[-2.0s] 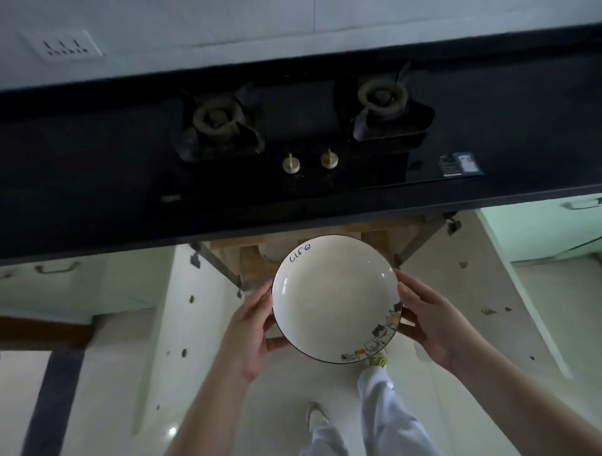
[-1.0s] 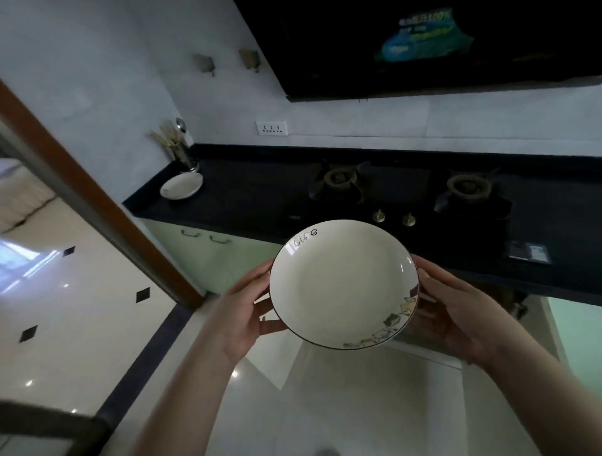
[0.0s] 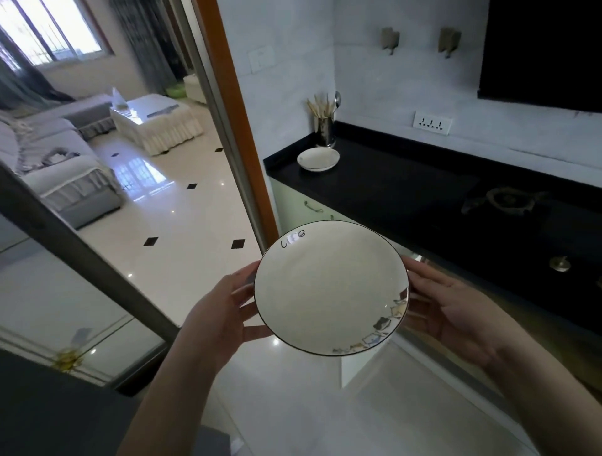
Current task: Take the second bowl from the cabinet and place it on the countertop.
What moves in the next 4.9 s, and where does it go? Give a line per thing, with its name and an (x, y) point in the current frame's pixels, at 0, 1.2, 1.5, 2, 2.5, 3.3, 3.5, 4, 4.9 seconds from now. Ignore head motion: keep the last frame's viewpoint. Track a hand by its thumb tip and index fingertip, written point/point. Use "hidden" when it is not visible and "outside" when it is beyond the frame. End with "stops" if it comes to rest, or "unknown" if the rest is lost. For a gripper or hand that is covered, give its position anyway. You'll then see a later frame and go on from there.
white "Life" bowl with cartoon rim: (332, 288) (289, 170) (267, 156) (286, 146) (335, 135) (357, 160) (361, 166) (370, 179) (373, 183)
left hand: (259, 277)/(268, 266) (251, 170)/(256, 164) (234, 154)/(241, 148) (263, 138)/(269, 133) (315, 134)/(322, 127) (341, 154)/(348, 149) (345, 159)/(351, 151) (354, 166)/(358, 168) (360, 170)/(363, 171)
right hand: (406, 278)/(388, 262) (333, 166)/(327, 159) (305, 154)/(302, 148) (321, 154)/(320, 148) (360, 137)/(362, 135) (381, 171)/(380, 164) (382, 181)/(385, 175) (384, 193)/(392, 194) (386, 197)/(394, 198)

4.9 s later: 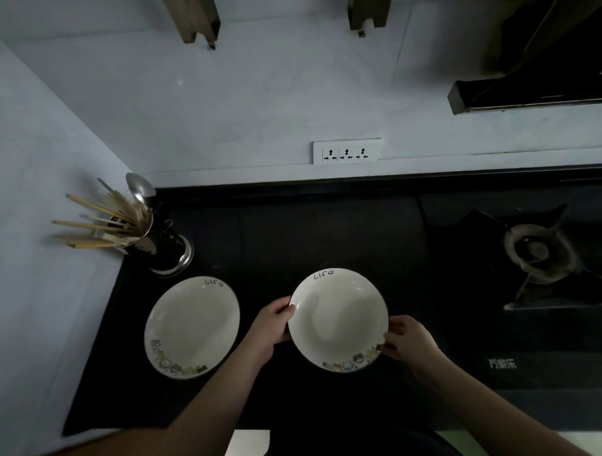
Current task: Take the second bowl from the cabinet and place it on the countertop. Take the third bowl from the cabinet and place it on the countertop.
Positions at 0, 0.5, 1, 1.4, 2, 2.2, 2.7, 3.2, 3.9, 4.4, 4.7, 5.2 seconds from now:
left hand: (294, 305)/(296, 297) (287, 311)/(291, 307) (285, 311)/(284, 305) (293, 323)/(285, 301) (234, 423)/(239, 353) outside/(251, 377) outside unknown
right hand: (377, 335)/(383, 322) (380, 308)/(378, 297) (387, 305)/(391, 296) (375, 313)/(378, 295) (307, 418)/(324, 365) outside/(334, 410) outside unknown

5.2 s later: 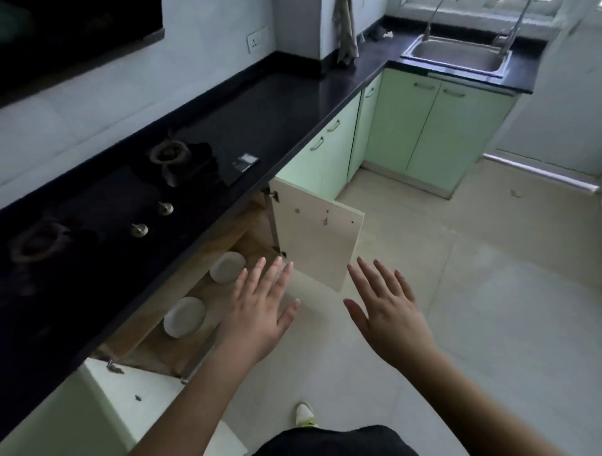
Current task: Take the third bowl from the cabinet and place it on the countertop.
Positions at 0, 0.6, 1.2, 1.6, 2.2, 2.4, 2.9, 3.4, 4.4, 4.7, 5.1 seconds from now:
left hand: (297, 297)/(287, 258) (248, 257)/(224, 238) (216, 291)/(183, 282) (178, 321)/(147, 316) (182, 312)/(160, 311) (197, 318)/(182, 320) (203, 329)/(191, 330) (203, 330)/(189, 327) (173, 337)/(173, 346) (171, 340)/(176, 334) (166, 343)/(180, 336)
right hand: (348, 297)/(352, 263) (282, 234)/(276, 212) (233, 249)/(215, 232) (203, 282)/(187, 265) (194, 292)/(181, 282) (200, 300)/(191, 292) (208, 311)/(196, 305) (211, 312)/(200, 305) (199, 304)/(196, 304) (195, 292)/(194, 298) (197, 293)/(197, 304)

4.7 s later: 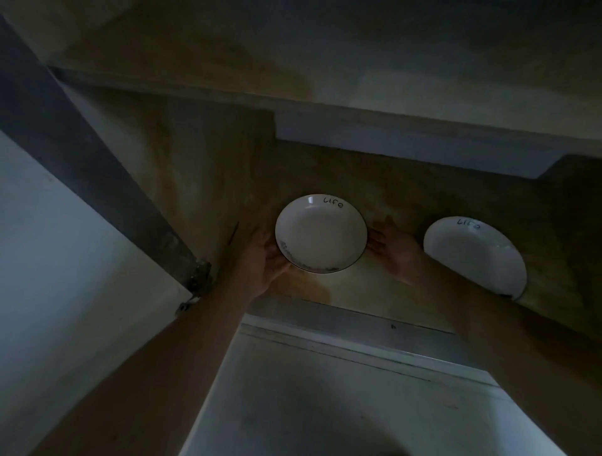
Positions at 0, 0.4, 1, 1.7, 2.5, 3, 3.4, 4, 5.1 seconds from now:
white "Life" bowl with cartoon rim: (322, 233) (320, 250) (306, 266) hidden hidden hidden hidden hidden hidden
left hand: (267, 229)/(283, 234) (257, 225)/(283, 243) (235, 248)/(263, 258) outside/(118, 433) unknown
right hand: (381, 217)/(367, 223) (380, 223)/(358, 237) (370, 239)/(350, 251) (550, 414)/(470, 392) unknown

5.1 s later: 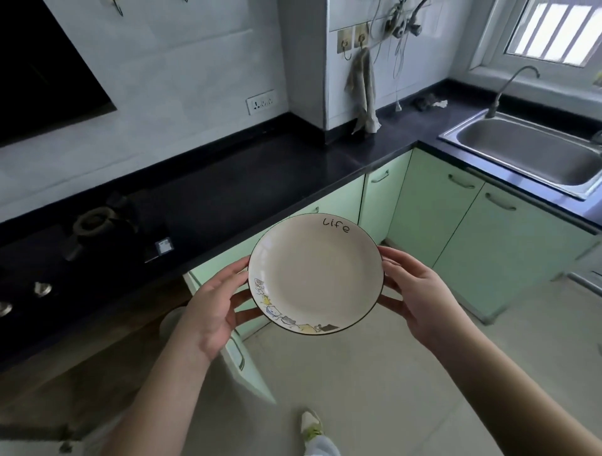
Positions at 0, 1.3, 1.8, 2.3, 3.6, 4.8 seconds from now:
white "Life" bowl with cartoon rim: (316, 274) (281, 165) (216, 172) (209, 181) (205, 194) (203, 193)
left hand: (248, 271)/(256, 258) (245, 177)/(242, 166) (181, 186)/(177, 176) (181, 193)/(175, 189) (186, 208)/(177, 207) (173, 199)/(175, 196)
right hand: (381, 259)/(372, 248) (314, 148)/(306, 142) (246, 153)/(239, 151) (234, 165)/(229, 161) (225, 177)/(218, 176) (229, 177)/(223, 180)

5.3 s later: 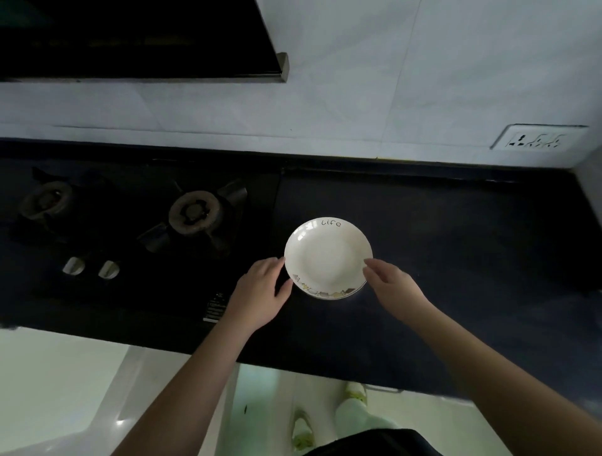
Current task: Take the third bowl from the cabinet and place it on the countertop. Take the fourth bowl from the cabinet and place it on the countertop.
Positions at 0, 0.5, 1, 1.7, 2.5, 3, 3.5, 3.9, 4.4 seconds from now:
left hand: (290, 279)/(282, 255) (287, 363)/(285, 312) outside/(310, 395) outside outside outside outside outside outside
right hand: (365, 268)/(363, 259) (345, 371)/(358, 327) outside/(397, 427) outside unknown

